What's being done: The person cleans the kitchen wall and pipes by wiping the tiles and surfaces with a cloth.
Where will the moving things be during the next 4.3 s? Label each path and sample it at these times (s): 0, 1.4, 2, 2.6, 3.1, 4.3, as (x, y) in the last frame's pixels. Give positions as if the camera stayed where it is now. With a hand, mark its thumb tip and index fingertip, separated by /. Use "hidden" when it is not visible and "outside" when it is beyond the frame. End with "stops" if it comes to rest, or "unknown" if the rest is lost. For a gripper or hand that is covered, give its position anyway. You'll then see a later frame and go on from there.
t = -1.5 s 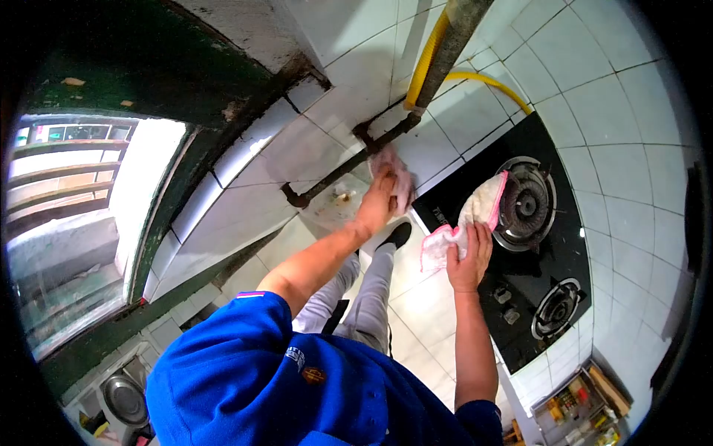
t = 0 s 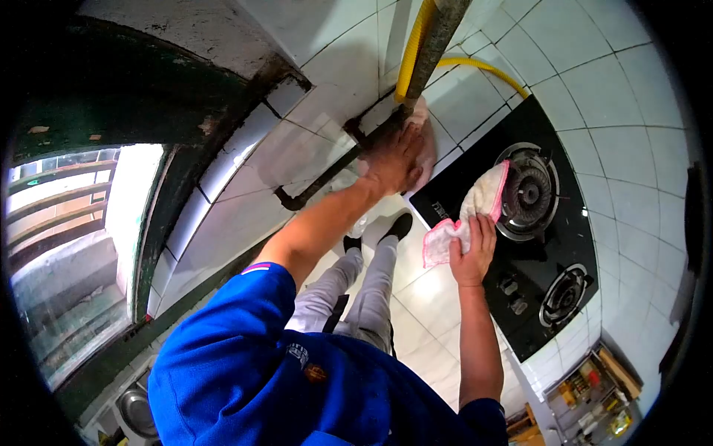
pink cleaning cloth: (414, 147) (395, 151) (383, 179) (380, 195) (395, 208) (486, 80)
left hand: (417, 172)/(420, 138) (406, 167)/(394, 138) (386, 190)/(376, 169) (367, 178)/(365, 176) (390, 191)/(386, 191) (490, 111)/(498, 91)

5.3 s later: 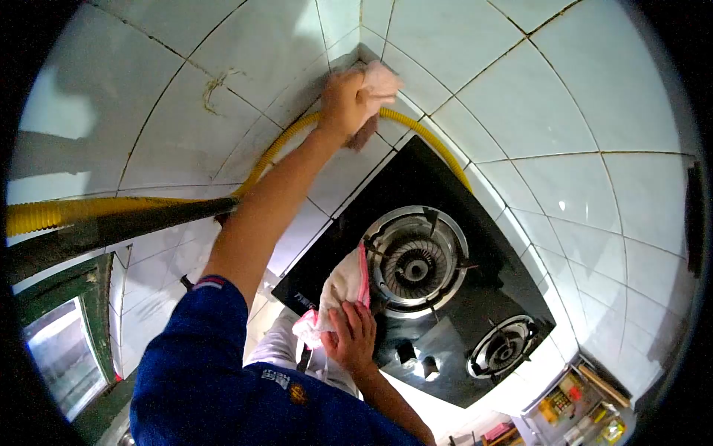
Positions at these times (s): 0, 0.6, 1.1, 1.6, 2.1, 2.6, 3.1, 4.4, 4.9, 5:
pink cleaning cloth: (374, 94) (340, 150) (312, 158) (349, 167) (290, 229) (254, 267) (252, 274) (245, 269) (239, 278) (252, 268)
white cloth with pink trim: (339, 294) (339, 298) (338, 296) (339, 296) (335, 301) (331, 310) (330, 309) (334, 304) stops
left hand: (374, 96)/(368, 88) (341, 168)/(351, 145) (318, 174)/(324, 152) (352, 191)/(371, 178) (297, 257)/(308, 245) (252, 278)/(259, 267) (254, 278)/(259, 268) (250, 277)/(244, 261) (236, 276)/(241, 265) (237, 259)/(239, 254)

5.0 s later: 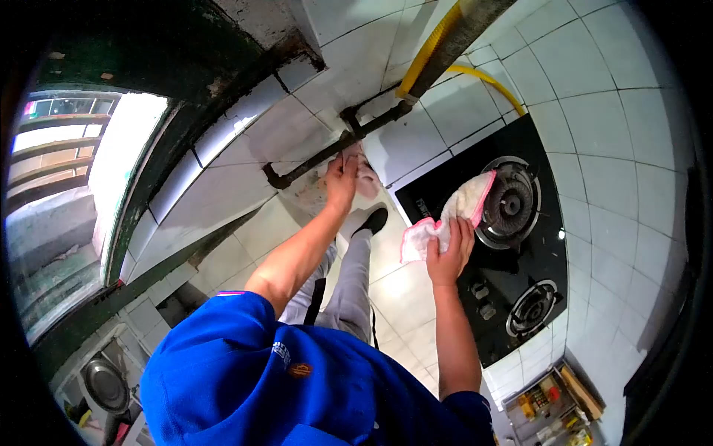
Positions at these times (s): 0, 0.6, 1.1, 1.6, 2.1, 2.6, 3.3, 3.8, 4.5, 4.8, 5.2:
pink cleaning cloth: (361, 172) (365, 172) (365, 187) (387, 114) (391, 114) (388, 119) (397, 113) (387, 117) (381, 113) (398, 154) (404, 148)
left hand: (350, 158)/(350, 155) (359, 153)/(356, 152) (360, 174)/(360, 172) (386, 116)/(392, 117) (394, 110)/(398, 117) (394, 115)/(394, 112) (396, 125)/(392, 115) (388, 128)/(383, 114) (377, 133)/(384, 119) (392, 181)/(404, 158) (407, 164)/(406, 138)

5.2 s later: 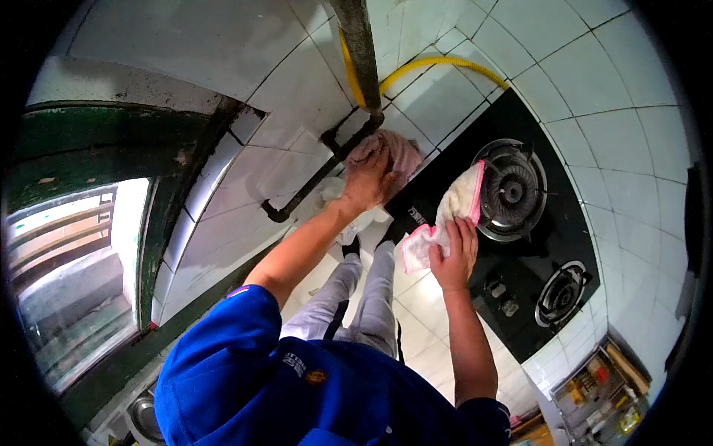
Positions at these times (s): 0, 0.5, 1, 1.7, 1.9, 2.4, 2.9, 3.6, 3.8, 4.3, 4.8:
pink cleaning cloth: (385, 158) (386, 152) (383, 168) (387, 164) (383, 157) (384, 148) (398, 139) (399, 135) (419, 127) (427, 114) (391, 144)
left hand: (392, 174)/(387, 148) (394, 163)/(380, 136) (380, 182)/(381, 156) (380, 169)/(375, 145) (389, 182)/(386, 153) (396, 158)/(379, 127) (412, 145)/(401, 112) (414, 152)/(408, 121) (433, 148)/(441, 124) (449, 115)/(440, 83) (408, 163)/(399, 133)

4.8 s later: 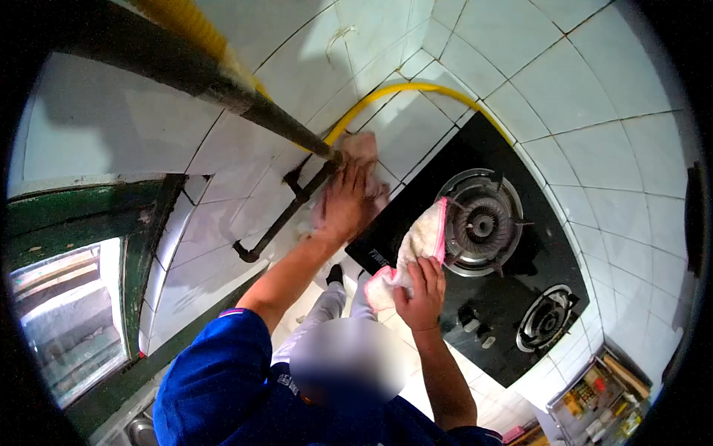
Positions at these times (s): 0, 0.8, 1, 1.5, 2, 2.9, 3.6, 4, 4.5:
pink cleaning cloth: (355, 181) (423, 127) (411, 132) (380, 153) (343, 189) (327, 212) (348, 195) (307, 248) (318, 231)
white cloth with pink trim: (416, 251) (411, 253) (410, 252) (416, 250) (425, 244) (430, 245) (425, 246) (420, 247) (418, 242)
left hand: (374, 199)/(363, 169) (435, 133)/(431, 103) (419, 126)/(411, 94) (395, 159)/(373, 127) (357, 200)/(331, 173) (326, 223)/(318, 203) (349, 213)/(352, 191) (303, 258)/(302, 250) (314, 251)/(312, 238)

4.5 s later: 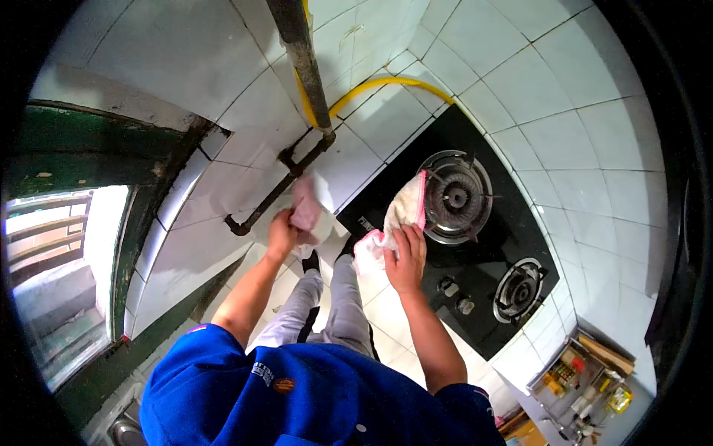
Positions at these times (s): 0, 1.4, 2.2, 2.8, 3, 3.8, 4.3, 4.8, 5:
pink cleaning cloth: (305, 207) (334, 290) (380, 295) (346, 298) (331, 312) (343, 250) (283, 143) (221, 213) (199, 236)
white cloth with pink trim: (398, 220) (370, 126) stops
left hand: (302, 226)/(300, 214) (324, 291)/(334, 290) (370, 284)/(374, 270) (331, 291)/(334, 274) (323, 306)/(325, 286) (286, 358)/(286, 354) (307, 355)/(308, 353) (278, 310)/(280, 306) (267, 281)/(267, 276)
right hand: (389, 250)/(396, 231) (352, 292)/(351, 274) (399, 298)/(402, 275) (384, 294)/(361, 282) (348, 304)/(334, 287) (332, 267)/(332, 242) (260, 147)/(262, 137) (206, 206)/(205, 199) (184, 242)/(179, 231)

